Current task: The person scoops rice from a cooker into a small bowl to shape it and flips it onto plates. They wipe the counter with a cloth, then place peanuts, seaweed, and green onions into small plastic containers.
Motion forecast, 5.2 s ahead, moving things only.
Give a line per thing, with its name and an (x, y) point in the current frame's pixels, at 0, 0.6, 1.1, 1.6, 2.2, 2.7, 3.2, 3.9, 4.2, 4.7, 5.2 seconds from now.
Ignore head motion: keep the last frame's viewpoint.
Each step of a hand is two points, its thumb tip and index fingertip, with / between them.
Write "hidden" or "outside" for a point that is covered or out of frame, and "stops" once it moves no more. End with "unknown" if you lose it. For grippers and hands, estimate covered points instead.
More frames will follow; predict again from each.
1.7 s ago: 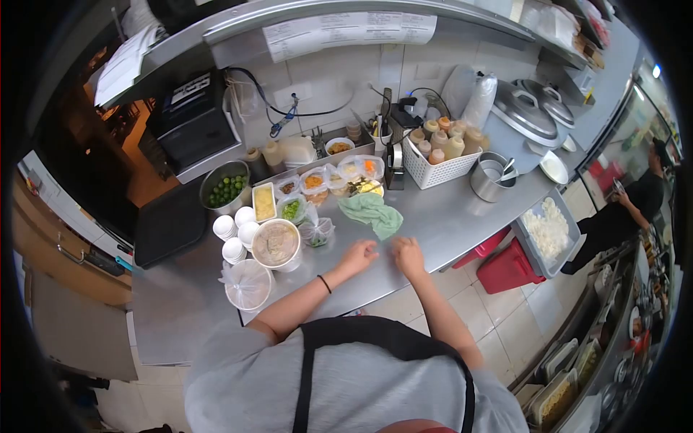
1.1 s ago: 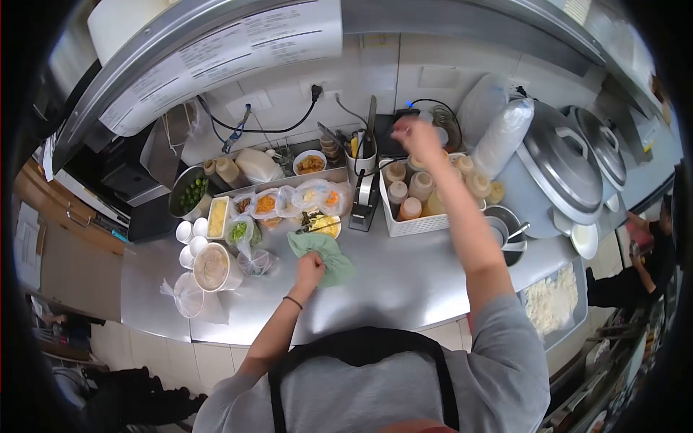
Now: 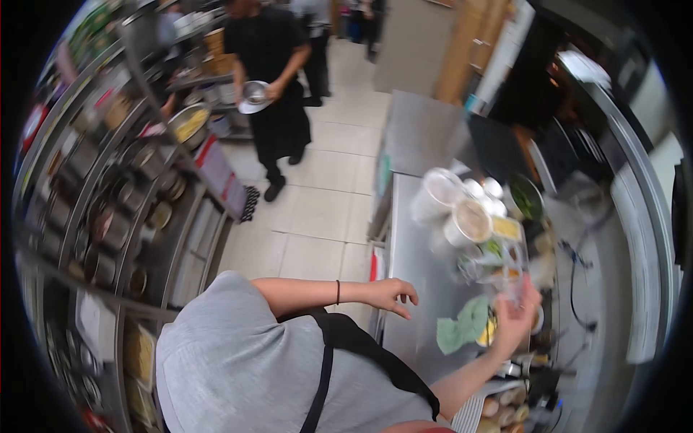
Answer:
small clear cup with hinged lid: (512, 288) (128, 242) (64, 236) (43, 244) (37, 216) (35, 208) (31, 196) (34, 193) (34, 202) stops
orange plastic lid: hidden (46, 167) (46, 167) (49, 166) (50, 164) (43, 188) (45, 194) stops
left hand: (407, 312)/(416, 299) (114, 234)/(126, 224) (57, 241)/(60, 234) (38, 247)/(40, 244) (33, 218)/(34, 215) (30, 211)/(31, 209) unknown
right hand: (501, 301)/(529, 281) (128, 224)/(122, 212) (53, 158)/(52, 157) (52, 159)/(48, 160) (47, 158)/(44, 156) (47, 170)/(45, 170) (58, 160)/(56, 161) (58, 161)/(57, 164) (37, 163)/(33, 165) unknown

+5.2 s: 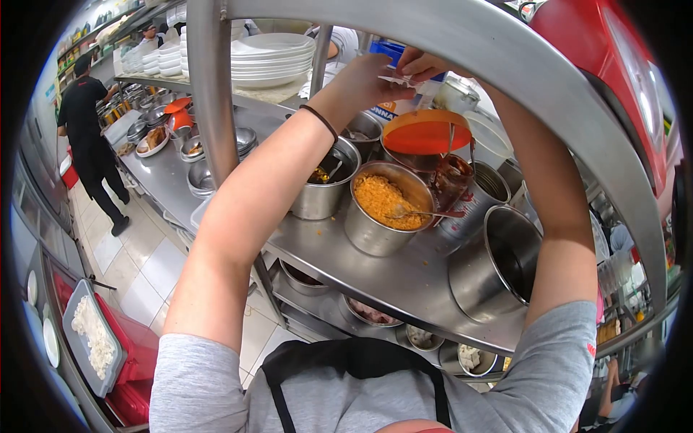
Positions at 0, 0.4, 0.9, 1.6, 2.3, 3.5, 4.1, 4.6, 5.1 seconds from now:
small clear cup with hinged lid: (396, 83) (401, 80) (393, 78) (391, 68) (364, 181) outside hidden hidden hidden
orange plastic lid: (427, 132) (427, 132) (427, 132) (425, 132) (482, 126) hidden hidden hidden hidden
portion of peanuts: hidden hidden hidden hidden (363, 184) outside hidden hidden hidden
left hand: (404, 73)/(401, 65) (405, 69)/(406, 63) (400, 69)/(395, 61) (400, 65)/(389, 51) (329, 137)/(369, 147) outside unknown
right hand: (428, 45)/(420, 26) (428, 43)/(422, 23) (459, 39)/(454, 13) (448, 118)/(442, 109) (494, 143)/(499, 132) outside unknown

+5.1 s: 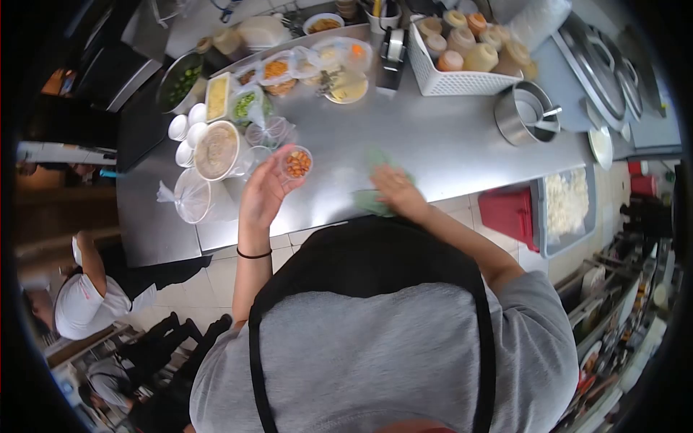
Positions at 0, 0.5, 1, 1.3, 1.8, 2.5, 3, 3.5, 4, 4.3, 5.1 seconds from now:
green cloth: (381, 186) (472, 160) (392, 144) stops
small clear cup with hinged lid: (296, 162) (312, 132) (316, 139) (310, 139) (305, 140) (304, 143) (307, 141) (311, 121) (316, 110) (314, 113) (309, 123)
small metal tongs: (344, 86) (344, 86) (345, 83) (345, 81) (348, 77) (343, 64) (342, 71) (343, 73) (340, 81) (333, 88) (343, 74)
portion of peanuts: (297, 163) (312, 133) (317, 140) (311, 140) (305, 141) (305, 144) (308, 142) (312, 122) (319, 115) (317, 118) (314, 127)
pinch of dark seaweed strips: hidden hidden hidden (321, 81) (321, 81) (321, 81) (322, 83) (316, 88) (317, 110) (314, 112) (310, 124)
left hand: (271, 157)/(292, 146) (289, 126)/(303, 119) (296, 133)/(308, 127) (291, 136)/(302, 130) (286, 137)/(296, 131) (285, 140)/(296, 134) (288, 137)/(299, 131) (291, 121)/(303, 114) (296, 111)/(308, 103) (294, 115)/(304, 106) (290, 126)/(301, 118)
right hand: (384, 194)/(375, 174) (471, 149)/(475, 145) (313, 81)/(316, 74) (345, 57)/(339, 52) (357, 68)/(353, 61) (355, 52)/(352, 48) (358, 62)/(354, 54) (352, 66)/(351, 62) (350, 72)/(349, 64) (344, 81)/(342, 74) (360, 67)/(358, 62)

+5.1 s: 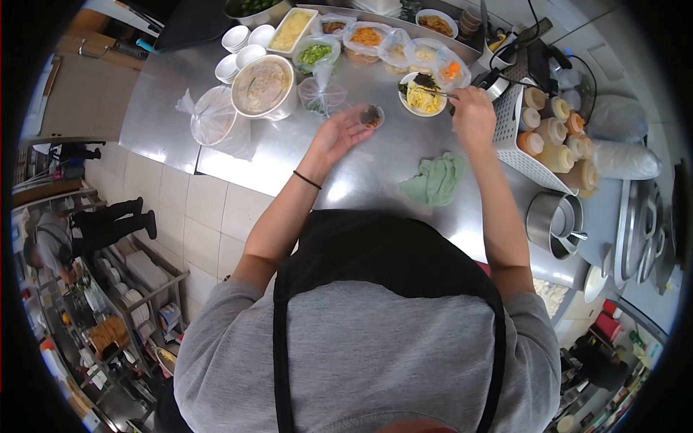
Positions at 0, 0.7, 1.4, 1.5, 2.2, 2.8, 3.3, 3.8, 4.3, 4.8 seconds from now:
small clear cup with hinged lid: (371, 116) (365, 112) (354, 124) (357, 123) (390, 123) (395, 134) (419, 143) (407, 139) (410, 141) (371, 116)
small metal tongs: (434, 91) (423, 99) (430, 97) (432, 94) (422, 99) stops
pinch of dark seaweed strips: (370, 114) (364, 112) (354, 124) (356, 123) (389, 123) (396, 134) (420, 144) (405, 139) (386, 126) (371, 116)
left hand: (352, 107)/(366, 105) (346, 104)/(360, 100) (334, 115)/(349, 112) (336, 115)/(351, 112) (367, 111)/(383, 109) (375, 121)/(394, 119) (396, 123)/(410, 123) (409, 143)/(411, 130) (413, 143)/(413, 129) (370, 129)/(359, 111)
right hand: (456, 98)/(457, 91) (432, 105)/(436, 98) (449, 104)/(452, 92) (450, 103)/(453, 92) (399, 135)/(407, 109) (399, 158)/(420, 117) (421, 163)/(452, 122) (412, 153)/(428, 121) (413, 136)/(416, 128) (536, 59)/(535, 61)

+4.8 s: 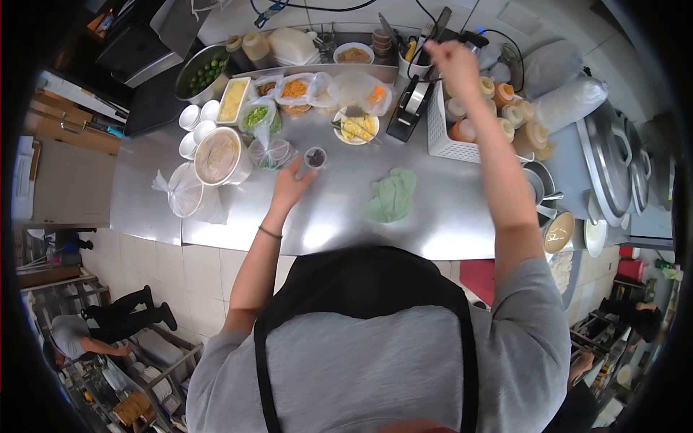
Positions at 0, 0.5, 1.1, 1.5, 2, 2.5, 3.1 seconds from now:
small clear cup with hinged lid: hidden hidden (492, 47) (336, 119) (203, 134) (212, 107) (205, 110)
left hand: (313, 170)/(301, 157) (302, 185)/(298, 178) (308, 179)/(305, 174) (301, 132)/(325, 123) (182, 120)/(197, 112) (198, 98)/(209, 94) (194, 100)/(203, 97)
right hand: (435, 51)/(437, 52) (485, 34)/(490, 31) (495, 37)/(501, 27) (341, 121)/(329, 91) (268, 81)/(266, 80) (259, 85)/(257, 82) (248, 114)/(243, 113)

